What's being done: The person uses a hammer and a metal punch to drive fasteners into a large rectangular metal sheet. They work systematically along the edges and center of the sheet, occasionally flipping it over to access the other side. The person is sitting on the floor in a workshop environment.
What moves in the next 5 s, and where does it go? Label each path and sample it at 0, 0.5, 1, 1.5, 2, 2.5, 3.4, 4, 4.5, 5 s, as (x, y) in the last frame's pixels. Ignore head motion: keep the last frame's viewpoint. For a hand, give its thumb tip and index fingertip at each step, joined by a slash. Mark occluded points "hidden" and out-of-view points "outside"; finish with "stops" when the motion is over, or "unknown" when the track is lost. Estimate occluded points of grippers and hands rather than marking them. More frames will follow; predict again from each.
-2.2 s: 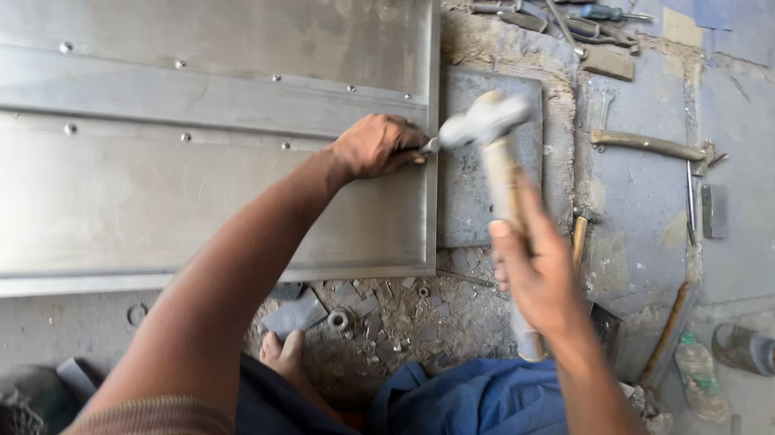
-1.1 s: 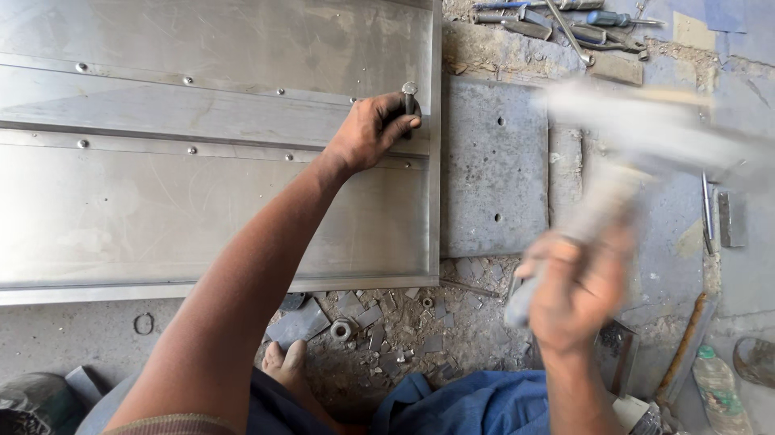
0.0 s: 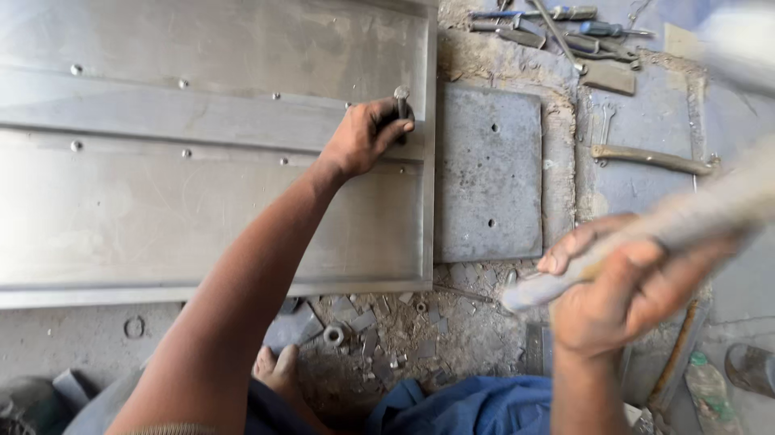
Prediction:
large rectangular metal sheet panel: (200, 139) (200, 139) (200, 139) (200, 139) (200, 139) (320, 174) (57, 192) (82, 176) (68, 227) (97, 206)
large ball-peen hammer with worn handle: (678, 217) (672, 219) (652, 228) (459, 317) (458, 412) (439, 407) (439, 407) (439, 407) (439, 407) outside
metal punch: (401, 114) (405, 111) (403, 112) (396, 104) (337, 290) (257, 316) (283, 303) (234, 204) (265, 303) (285, 295)
left hand: (410, 125)/(405, 125) (413, 122)/(406, 125) (412, 124)/(405, 126) (403, 116)/(397, 115) (319, 261)/(346, 272) (268, 289)/(293, 274) (289, 284)/(301, 283) (248, 170)/(300, 186) (290, 275)/(294, 284) (314, 275)/(303, 291)
right hand: (595, 252)/(621, 213) (586, 258)/(626, 216) (573, 263)/(630, 218) (452, 351)/(466, 295) (450, 412)/(453, 365) (633, 359)/(632, 356) (621, 349)/(624, 357) (350, 181)/(341, 172) (407, 328)/(420, 301) outside/(426, 419)

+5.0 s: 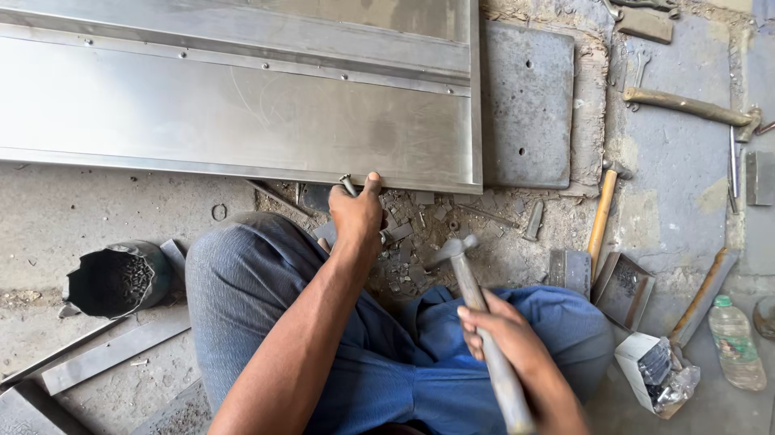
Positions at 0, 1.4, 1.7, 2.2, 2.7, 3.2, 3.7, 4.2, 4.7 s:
large ball-peen hammer with worn handle: (484, 326) (434, 149) (437, 152) (437, 143) (431, 154) (435, 177) (440, 179) (526, 112) (550, 83)
metal punch: (350, 188) (364, 198) (363, 197) (364, 199) (361, 198) (357, 108) (389, 73) (400, 83) (403, 84)
left hand: (374, 173)/(364, 189) (380, 187)/(369, 203) (380, 184)/(370, 200) (378, 188)/(370, 203) (377, 188)/(371, 205) (359, 84)/(356, 83) (404, 73)/(399, 68) (411, 81)/(407, 70) (411, 86)/(406, 75)
right hand: (462, 312)/(460, 301) (413, 159)/(440, 109) (416, 160)/(444, 112) (415, 155)/(447, 102) (413, 165)/(442, 113) (414, 183)/(445, 135) (426, 182)/(442, 151) (496, 135)/(523, 86) (523, 116)/(550, 66)

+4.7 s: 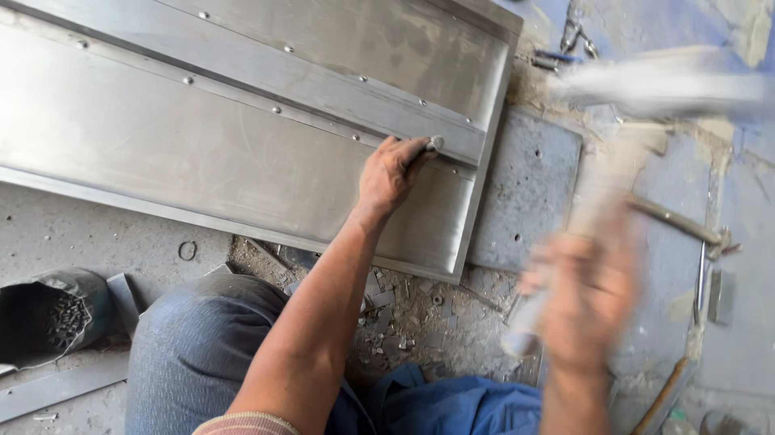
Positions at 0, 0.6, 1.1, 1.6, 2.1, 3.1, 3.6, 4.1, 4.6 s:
large ball-peen hammer with worn handle: (593, 205) (590, 189) (509, 199) (467, 215) (602, 198) (475, 222) (450, 238) (456, 214) (540, 275)
metal punch: (425, 150) (424, 146) (428, 148) (359, 132) (375, 137) stops
left hand: (434, 154)/(430, 141) (427, 156)/(426, 141) (435, 156)/(434, 144) (377, 125)/(369, 126) (387, 133)/(382, 132) stops
right hand: (569, 246)/(605, 199) (538, 239)/(578, 190) (484, 225)/(520, 180) (446, 233)/(487, 196) (536, 234)/(597, 206) (464, 236)/(490, 193) (443, 241)/(471, 202) (449, 242)/(479, 210) (454, 231)/(492, 199)

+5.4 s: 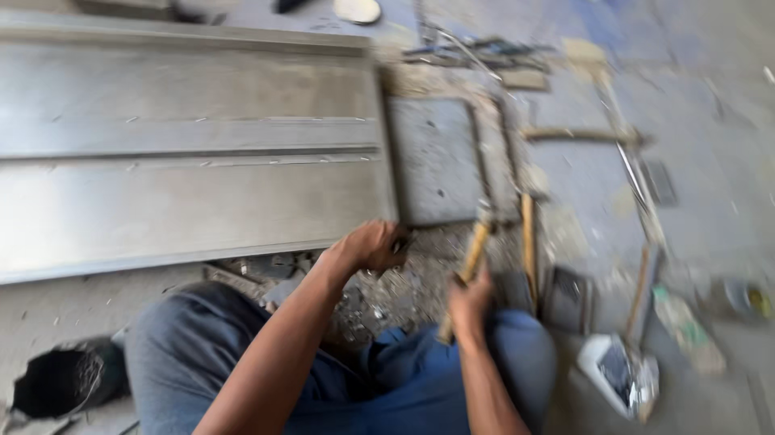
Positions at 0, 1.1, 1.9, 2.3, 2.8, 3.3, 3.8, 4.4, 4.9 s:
large rectangular metal sheet panel: (188, 145) (160, 145) (158, 33) (196, 52) (234, 97) (205, 134) (244, 145) (185, 142) (156, 84)
large ball-peen hammer with worn handle: (470, 268) (436, 274) stops
metal punch: (397, 244) (377, 282) stops
small hammer with yellow handle: (529, 242) (543, 227) (526, 190) (491, 177) (456, 175) (444, 195) (547, 238) (521, 252) (521, 252)
small grey metal block: (511, 291) (511, 291) (511, 291) (511, 291) (511, 291) (511, 291) (511, 291) (500, 266) (499, 260)
left hand: (402, 254)/(397, 247) (195, 272)/(184, 256) outside outside outside (290, 217)/(263, 212) (301, 240)/(292, 257) (286, 233)/(280, 243) (271, 116)/(271, 127)
right hand: (450, 274)/(477, 251) (529, 248)/(540, 237) (502, 183)/(504, 174) (484, 170)/(463, 171) (429, 180)/(437, 170) (418, 186)/(426, 181) (525, 231)/(539, 227) (480, 280)/(512, 265) (485, 268)/(518, 238)

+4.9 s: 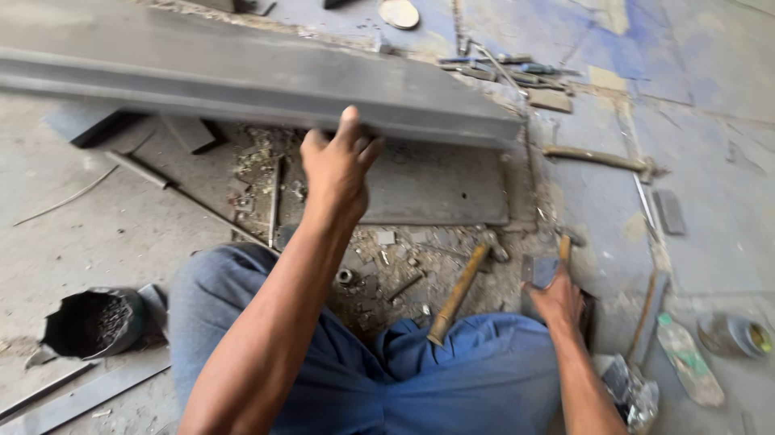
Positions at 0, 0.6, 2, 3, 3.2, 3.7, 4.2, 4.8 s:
large rectangular metal sheet panel: (248, 73) (301, 63) (244, 141) stops
large ball-peen hammer with worn handle: (463, 288) (463, 288) (481, 213) (446, 191) (489, 158) (583, 252) (530, 228) (572, 167)
small grey metal block: (541, 278) (391, 154) hidden hidden hidden hidden hidden hidden
left hand: (349, 112)/(342, 124) (350, 89)/(344, 100) (409, 238)/(426, 203) (411, 238)/(422, 203) (409, 242)/(421, 206) (463, 252)/(477, 225) (381, 216)/(422, 182) (394, 239)/(421, 203)
right hand: (522, 286)/(558, 258) (409, 166)/(378, 140) (466, 217)/(495, 179) (439, 194)/(458, 154) (466, 176)/(490, 145) (551, 253)/(577, 237) (518, 221)/(545, 202) (543, 184)/(593, 161)

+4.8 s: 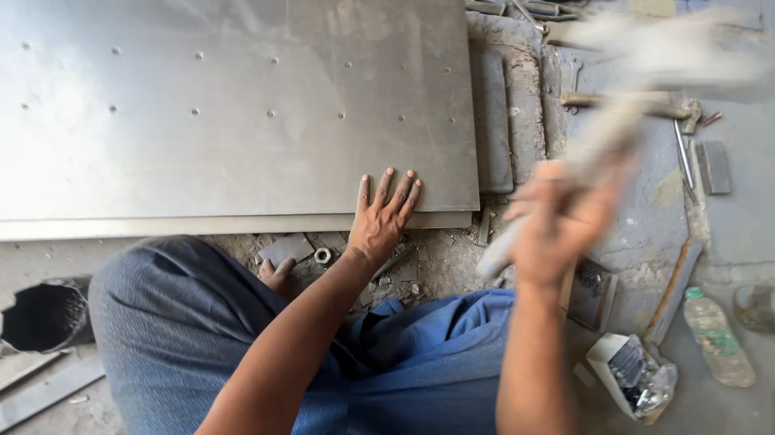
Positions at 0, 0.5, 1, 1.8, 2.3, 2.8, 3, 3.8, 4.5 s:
large rectangular metal sheet panel: (230, 106) (230, 106) (230, 106) (253, 76) (249, 113) (249, 113) (249, 113) (263, 101) (294, 97)
large ball-peen hammer with worn handle: (593, 151) (442, 137) (445, 184) (563, 195) (531, 185) (440, 153) (548, 98) (515, 221) (559, 224)
left hand: (389, 218)/(419, 179) (388, 220)/(408, 178) (385, 223)/(404, 179) (353, 168)/(404, 135) (404, 234)/(433, 190) (403, 233)/(422, 191) (400, 231)/(422, 191) (351, 208)/(315, 205) (333, 182)/(309, 208)
right hand: (555, 169)/(623, 140) (428, 152)/(460, 103) (427, 182)/(457, 146) (549, 194)/(594, 170) (510, 189)/(566, 152) (458, 156)/(487, 112) (510, 145)/(561, 94) (492, 210)/(509, 212) (543, 205)/(558, 208)

